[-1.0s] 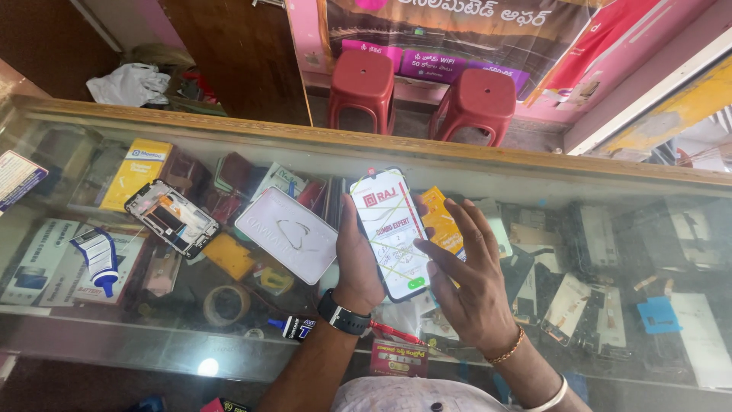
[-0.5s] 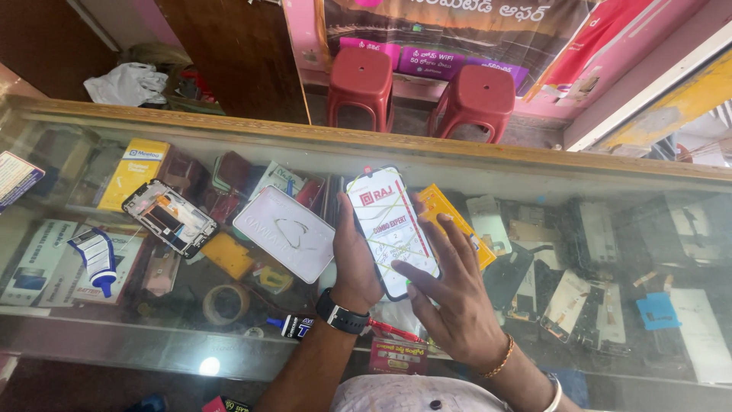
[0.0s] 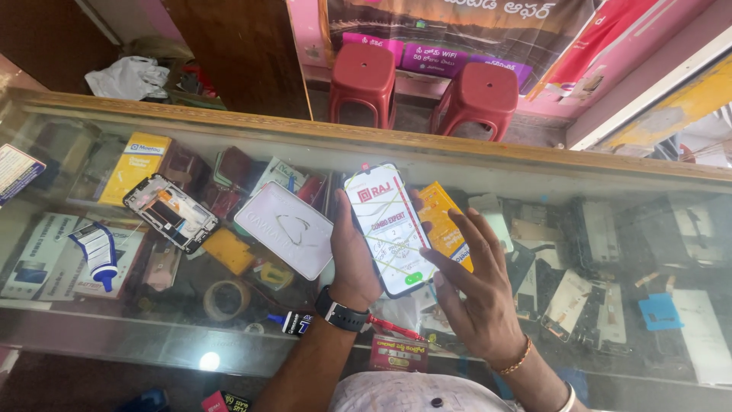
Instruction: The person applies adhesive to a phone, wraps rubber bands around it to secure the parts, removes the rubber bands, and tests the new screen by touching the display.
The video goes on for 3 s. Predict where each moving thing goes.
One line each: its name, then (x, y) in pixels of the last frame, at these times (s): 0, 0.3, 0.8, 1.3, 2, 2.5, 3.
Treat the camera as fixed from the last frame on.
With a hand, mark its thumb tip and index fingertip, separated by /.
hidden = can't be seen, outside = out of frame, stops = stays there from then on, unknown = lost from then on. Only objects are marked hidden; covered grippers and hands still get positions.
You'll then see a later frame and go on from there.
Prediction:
right hand: (442, 279)/(426, 251) (425, 298)/(409, 270) (454, 276)/(439, 250) (424, 266)/(428, 216) (428, 261)/(422, 217) (451, 280)/(441, 250) (441, 287)/(435, 255)

